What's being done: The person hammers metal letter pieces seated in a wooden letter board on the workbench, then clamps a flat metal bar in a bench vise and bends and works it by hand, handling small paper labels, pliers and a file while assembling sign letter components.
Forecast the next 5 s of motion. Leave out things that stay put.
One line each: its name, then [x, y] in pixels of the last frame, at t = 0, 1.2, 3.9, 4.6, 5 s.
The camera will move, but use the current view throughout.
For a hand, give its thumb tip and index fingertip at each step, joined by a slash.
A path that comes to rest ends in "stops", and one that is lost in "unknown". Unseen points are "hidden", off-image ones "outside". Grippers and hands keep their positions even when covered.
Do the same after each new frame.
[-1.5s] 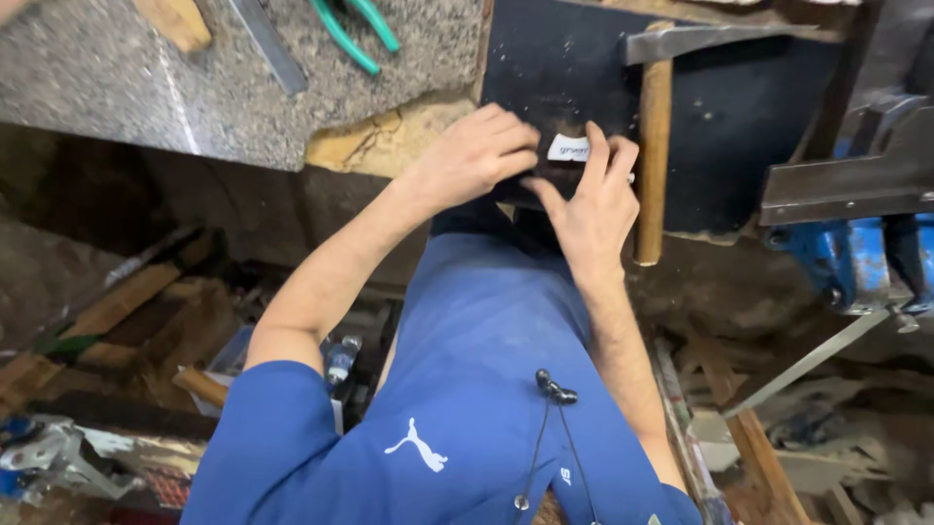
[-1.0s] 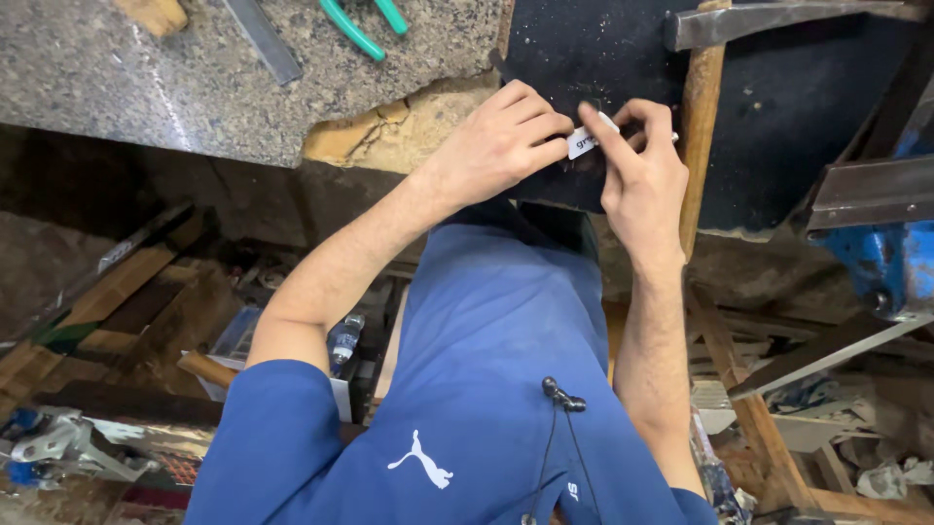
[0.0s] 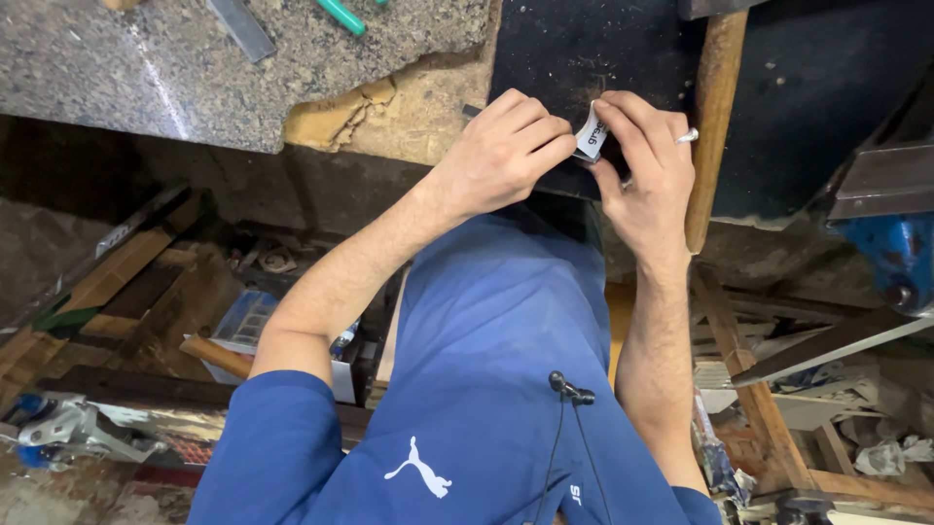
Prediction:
wooden-handled hammer: [718, 90] [722, 114] [440, 122] [734, 92] [734, 92]
dark steel strip with bent end: [474, 112] outside outside [381, 29] hidden
left hand: [551, 157]/[568, 140] outside outside [390, 16]/outside [466, 106]/[465, 116]
right hand: [590, 159]/[600, 106] [604, 196]/[661, 177] [360, 215]/[396, 201] [551, 197]/[622, 177] [455, 225]/[478, 223]

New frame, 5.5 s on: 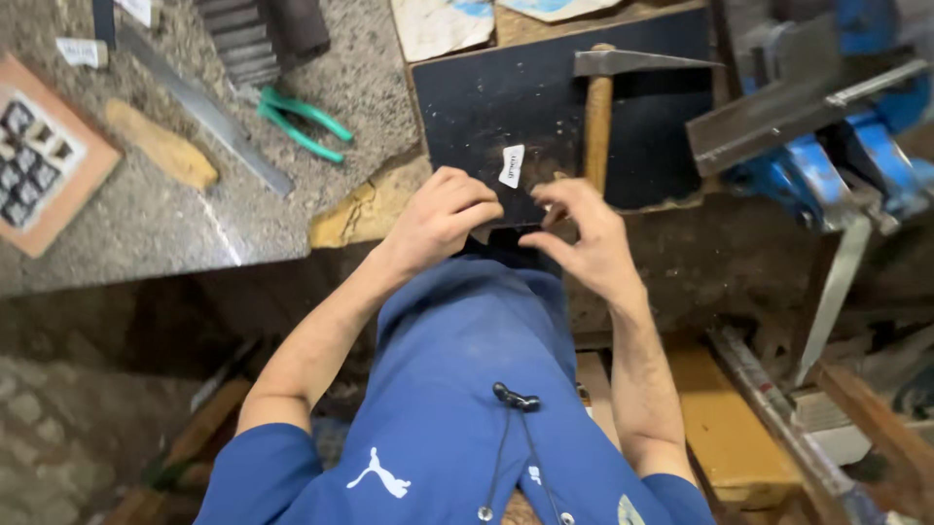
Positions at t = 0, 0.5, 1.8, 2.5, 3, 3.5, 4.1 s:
wooden-handled hammer: [598, 117] [598, 117] [598, 117] [602, 172] [382, 206] [365, 201] [395, 289]
dark steel strip with bent end: hidden hidden [450, 163] [244, 5] outside stops
left hand: [475, 221]/[493, 208] [488, 201]/[495, 178] [442, 182]/[424, 153] [253, 15]/outside [274, 21]/outside [283, 24]/outside [280, 23]/outside
right hand: [520, 243]/[534, 196] [512, 201]/[506, 145] [484, 220]/[479, 214] [526, 260]/[566, 241] [360, 292]/[364, 265] [358, 292]/[339, 267] [360, 300]/[361, 289]

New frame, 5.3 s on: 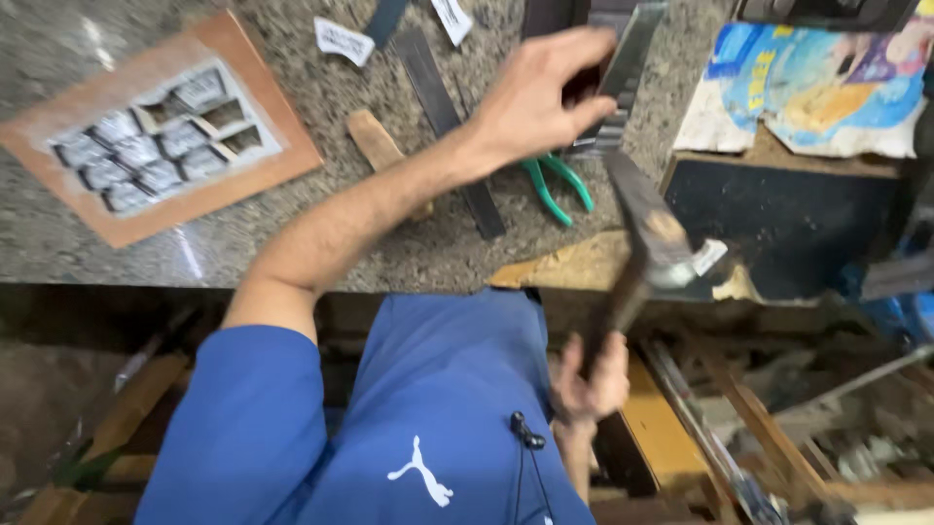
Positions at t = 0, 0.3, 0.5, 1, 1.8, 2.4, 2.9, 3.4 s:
wooden-handled hammer: [632, 280] [763, 277] [788, 267] [791, 249] stops
dark steel strip with bent end: [628, 70] [596, 148] [636, 220] [702, 317] [634, 234] [689, 271] [696, 277] [726, 312]
small template block with white "green" label: [708, 257] [708, 257] [708, 257] [708, 257] [698, 262] [697, 263] [701, 261] [764, 310]
left hand: [609, 101]/[607, 67] [617, 169]/[611, 163] [655, 217]/[644, 218] [709, 294]/[692, 294] [666, 272]/[682, 261] [664, 268]/[680, 256] [675, 276]/[696, 257] [755, 322]/[778, 300]
right hand: [580, 335]/[622, 331] [717, 332]/[763, 325] [750, 320]/[799, 305] [708, 321]/[733, 319] [679, 280]/[702, 241] [679, 278]/[699, 245] [682, 274]/[703, 243] [738, 311]/[740, 298]

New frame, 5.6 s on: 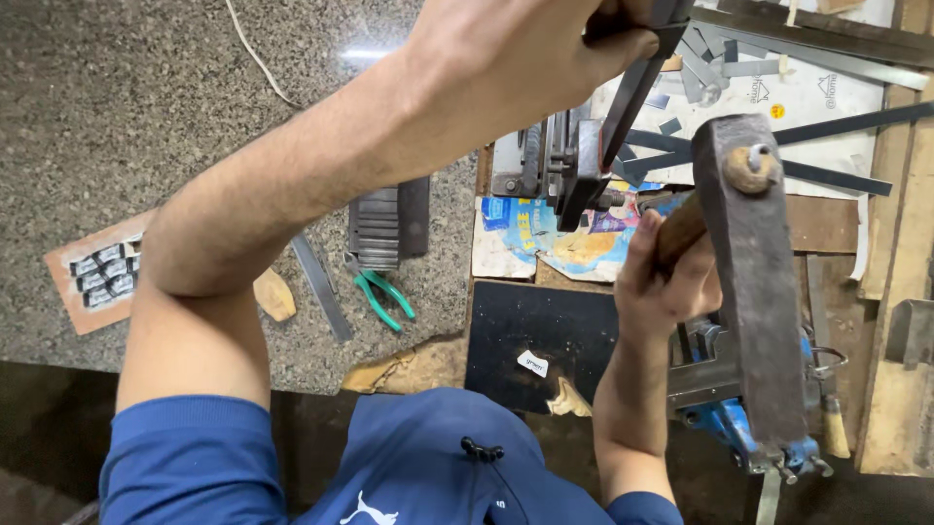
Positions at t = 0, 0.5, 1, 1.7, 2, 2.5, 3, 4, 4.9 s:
wooden-handled hammer: [698, 219] [665, 165] [594, 375] [588, 382] stops
dark steel strip with bent end: [642, 17] [620, 19] [579, 208] [529, 378] [587, 485] outside outside [547, 524] outside
small template block with white "green" label: [533, 363] [533, 363] [533, 363] [574, 431] outside outside outside outside [584, 518]
left hand: [648, 42]/[628, 24] [646, 45]/[628, 27] [624, 201]/[651, 173] [524, 387]/[550, 358] [561, 494]/[603, 473] outside outside/[601, 517] outside/[598, 515] [550, 516]/[582, 509]
right hand: [647, 207]/[698, 198] [628, 188]/[678, 168] [581, 369]/[606, 339] [555, 441]/[587, 432] [582, 520]/outside outside outside outside outside/[604, 521]

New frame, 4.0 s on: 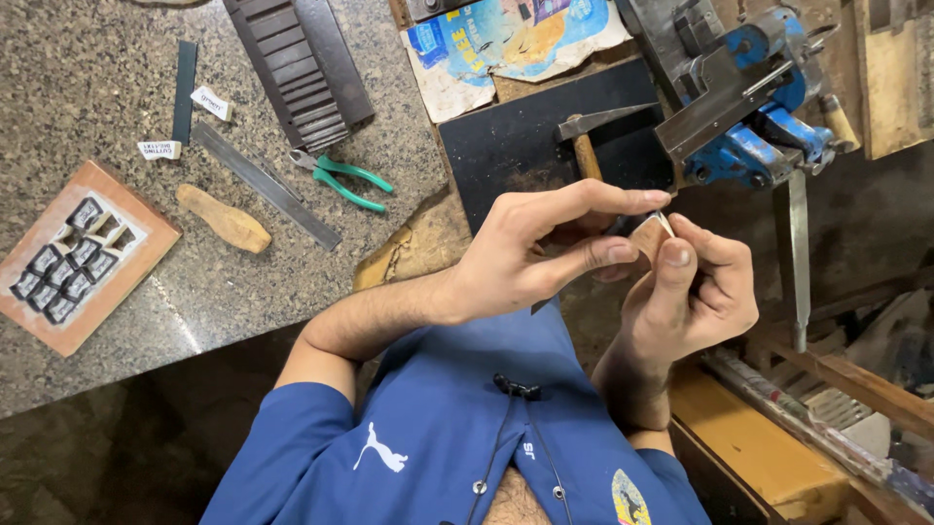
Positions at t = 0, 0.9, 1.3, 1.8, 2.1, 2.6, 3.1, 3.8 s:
dark steel strip with bent end: [601, 241] [576, 265] [585, 238] [615, 258] [635, 159] [629, 185] [622, 195] [607, 187]
small template block with white "green" label: [654, 233] [636, 233] [636, 230] [618, 261] [625, 273] [605, 286] [607, 295] [599, 283]
left hand: [624, 254]/[650, 200] [601, 234]/[631, 202] [591, 238]/[618, 198] [569, 258]/[608, 250] [561, 244]/[574, 178] [574, 277]/[596, 226] [578, 281]/[596, 228] [570, 265]/[590, 218]
right hand: [683, 247]/[676, 233] [662, 246]/[656, 235] [644, 238]/[652, 215] [591, 282]/[625, 246] [572, 271]/[622, 269] [573, 290]/[608, 270] [574, 313]/[612, 280] [567, 298]/[597, 265]

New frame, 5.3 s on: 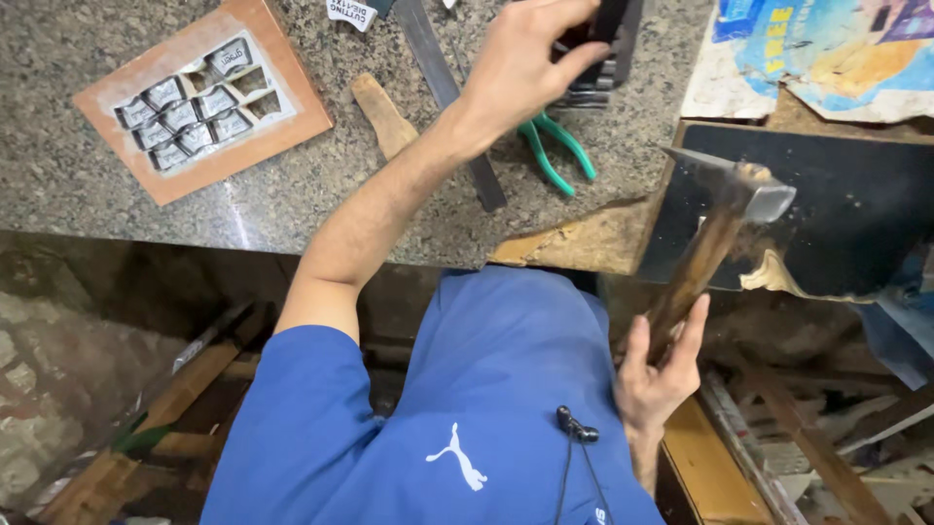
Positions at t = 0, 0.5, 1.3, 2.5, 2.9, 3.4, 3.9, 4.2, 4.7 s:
wooden-handled hammer: [711, 248] [641, 219] [644, 233] [839, 225] stops
dark steel strip with bent end: [610, 22] [620, 27] [624, 18] [667, 178] [699, 196] [737, 241] [776, 289] [804, 265] [809, 277]
small template block with white "green" label: hidden [708, 235] [708, 235] [708, 235] [714, 240] [757, 267] [763, 327] [765, 344] [773, 354]
left hand: [601, 46]/[599, 7] [611, 53]/[602, 24] [615, 52]/[608, 18] [673, 201]/[696, 162] [712, 248]/[718, 217] [725, 270]/[733, 228] [777, 334]/[786, 279] [780, 346]/[790, 289] [789, 356]/[799, 295]
right hand: [643, 321]/[709, 296] [589, 299]/[637, 276] [583, 302]/[630, 280] [698, 280]/[744, 268] [719, 270]/[748, 252] [773, 291]/[783, 273] [767, 352]/[797, 328] [771, 357]/[797, 344] [781, 367]/[804, 352]

